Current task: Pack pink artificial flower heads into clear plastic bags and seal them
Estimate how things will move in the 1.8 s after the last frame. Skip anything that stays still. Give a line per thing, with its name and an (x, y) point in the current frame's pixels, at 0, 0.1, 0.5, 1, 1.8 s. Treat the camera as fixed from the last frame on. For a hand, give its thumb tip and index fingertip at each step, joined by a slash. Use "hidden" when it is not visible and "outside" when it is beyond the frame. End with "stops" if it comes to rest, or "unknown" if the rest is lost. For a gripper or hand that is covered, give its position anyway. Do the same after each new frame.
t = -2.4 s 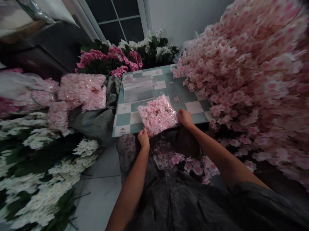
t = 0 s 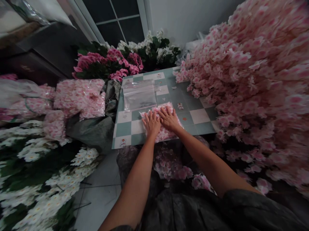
left hand: (158, 118)/(155, 112) (158, 118)/(155, 112) (158, 119)/(155, 112) (147, 116)/(149, 111) (159, 141)/(165, 133)
right hand: (160, 119)/(158, 112) (160, 119)/(158, 112) (161, 119)/(159, 112) (166, 113)/(164, 108) (192, 124)/(190, 118)

